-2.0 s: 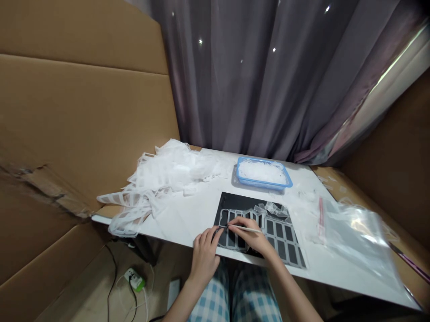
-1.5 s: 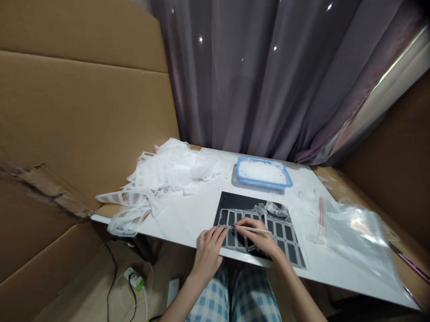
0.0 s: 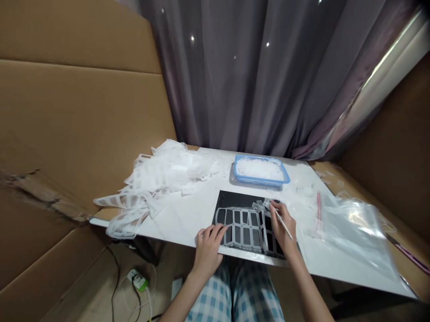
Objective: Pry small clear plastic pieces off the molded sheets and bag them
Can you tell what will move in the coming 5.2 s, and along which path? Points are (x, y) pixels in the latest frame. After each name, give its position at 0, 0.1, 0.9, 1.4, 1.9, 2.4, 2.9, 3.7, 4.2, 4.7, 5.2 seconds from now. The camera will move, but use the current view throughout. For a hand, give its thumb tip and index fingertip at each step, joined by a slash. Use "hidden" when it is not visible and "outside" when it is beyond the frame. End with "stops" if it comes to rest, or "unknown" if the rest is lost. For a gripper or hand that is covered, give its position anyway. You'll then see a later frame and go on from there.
white-handled prying tool: (284, 224) (279, 228) (249, 250) (249, 251) (253, 254) (270, 232) (253, 232) (251, 240) (251, 232) (247, 246) (264, 226)
left hand: (213, 249)/(227, 228) (213, 247)/(228, 229) (215, 254)/(225, 246) (216, 253)/(226, 247) (214, 252)/(225, 247) (219, 251)/(225, 242) (213, 251)/(231, 227) stops
right hand: (271, 208)/(270, 205) (263, 213)/(262, 211) (233, 246)/(228, 246) (232, 249)/(228, 248) (238, 230)/(232, 226) (253, 217)/(250, 215) (237, 230)/(234, 227) (237, 229)/(232, 226) (237, 230)/(235, 230) (236, 229)/(232, 229) (254, 210)/(251, 206)

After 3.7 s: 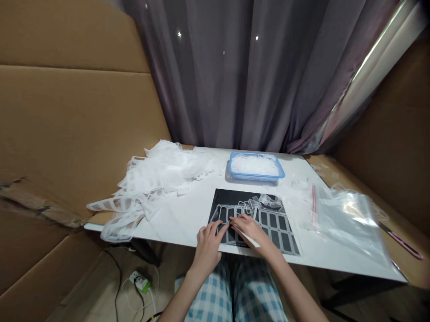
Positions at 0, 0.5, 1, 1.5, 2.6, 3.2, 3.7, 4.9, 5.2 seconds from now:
white-handled prying tool: (247, 236) (246, 228) (244, 242) (260, 222) (257, 241) (250, 244) (249, 264) (272, 223) (269, 230)
small clear plastic piece: hidden hidden hidden hidden hidden hidden hidden (250, 230) (238, 231)
left hand: (210, 249)/(228, 225) (211, 248)/(227, 225) (210, 249)/(227, 226) (211, 249)/(228, 226) (219, 249)/(228, 245) (220, 249)/(229, 244) (219, 249)/(228, 244) (238, 253)/(234, 246) (239, 238)/(234, 239)
right hand: (232, 226)/(228, 224) (232, 227)/(231, 227) (233, 226)/(229, 227) (249, 206)/(246, 202) (239, 237)/(237, 239) (234, 242)/(231, 245) (236, 239)/(231, 238) (251, 221)/(254, 228) (247, 225)/(250, 232)

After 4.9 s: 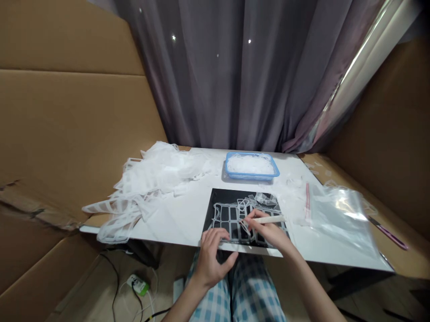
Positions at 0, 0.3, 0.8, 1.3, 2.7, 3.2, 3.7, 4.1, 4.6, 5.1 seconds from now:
white-handled prying tool: (266, 220) (263, 226) (263, 232) (266, 233) (263, 247) (270, 240) (272, 239) (285, 261) (274, 248) (250, 230)
small clear plastic piece: (245, 227) (234, 229) (228, 238) (233, 243) (232, 251) (227, 242) (221, 231) (237, 198) hidden hidden
left hand: (234, 250)/(230, 243) (234, 235)/(230, 236) (227, 230)/(222, 224) (227, 241)/(223, 244) (227, 236)/(228, 245) (225, 239)/(226, 245) (221, 230)/(221, 232) (239, 206)/(241, 204) (230, 246)/(234, 230) (230, 252)/(233, 227)
right hand: (246, 218)/(250, 225) (243, 222)/(245, 229) (246, 232)/(246, 239) (258, 227)/(253, 236) (261, 236)/(253, 252) (265, 232)/(256, 244) (265, 230)/(256, 242) (282, 247)/(270, 260) (250, 240)/(247, 238) (234, 225)/(233, 227)

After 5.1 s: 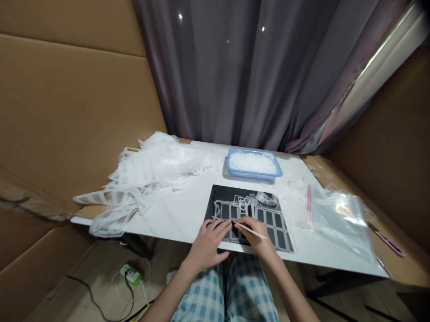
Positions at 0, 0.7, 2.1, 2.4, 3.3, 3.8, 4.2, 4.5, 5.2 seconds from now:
white-handled prying tool: (251, 231) (246, 238) (268, 231) (255, 241) (248, 240) (247, 250) (243, 260) (250, 233) (269, 215)
left hand: (229, 252)/(234, 226) (228, 252)/(232, 229) (226, 248)/(233, 241) (226, 249)/(233, 242) (224, 248)/(225, 240) (224, 247)/(225, 241) (224, 248)/(224, 243) (224, 247)/(223, 243) (231, 246)/(229, 233)
right hand: (235, 225)/(233, 226) (239, 221)/(233, 217) (252, 224)/(252, 230) (239, 240)/(237, 242) (232, 239)/(229, 239) (230, 243)/(228, 245) (230, 244)/(227, 241) (243, 219)/(235, 215) (258, 212)/(258, 217)

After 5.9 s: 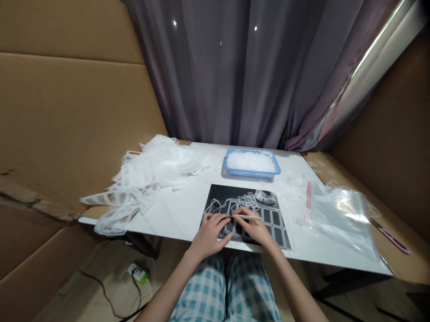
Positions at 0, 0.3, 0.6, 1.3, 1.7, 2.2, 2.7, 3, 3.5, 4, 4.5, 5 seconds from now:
white-handled prying tool: (247, 216) (241, 236) (244, 235) (250, 224) (275, 200) (261, 224) (246, 233) (236, 263) (266, 220) (277, 214) (260, 218) (259, 218)
left hand: (232, 234)/(233, 220) (231, 233)/(232, 221) (232, 233)/(232, 222) (233, 234)/(233, 219) (233, 232)/(233, 219) (224, 243)/(229, 232) (223, 245)/(227, 233) (220, 243)/(224, 235) (219, 243)/(226, 233) (233, 245)/(233, 228) (238, 235)/(240, 219) (238, 234)/(239, 218)
right hand: (235, 215)/(234, 218) (233, 225)/(230, 223) (235, 224)/(232, 221) (244, 211)/(239, 206) (269, 188)/(267, 183) (244, 220)/(243, 222) (231, 230)/(229, 233) (227, 239)/(222, 236) (260, 206)/(257, 199) (261, 203)/(259, 206) (245, 216)/(242, 217) (245, 216)/(241, 216)

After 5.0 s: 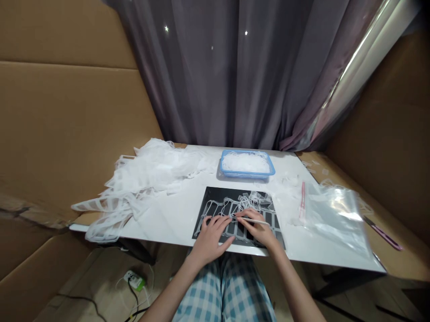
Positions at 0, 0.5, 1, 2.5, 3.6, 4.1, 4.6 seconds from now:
white-handled prying tool: (253, 220) (246, 234) (247, 230) (257, 210) (229, 227) (244, 217) (288, 201)
right hand: (239, 219)/(235, 218) (237, 223)/(232, 221) (240, 216)/(236, 214) (241, 209)/(240, 212) (231, 220)/(225, 216) (244, 212)/(239, 210) (281, 193)/(278, 192)

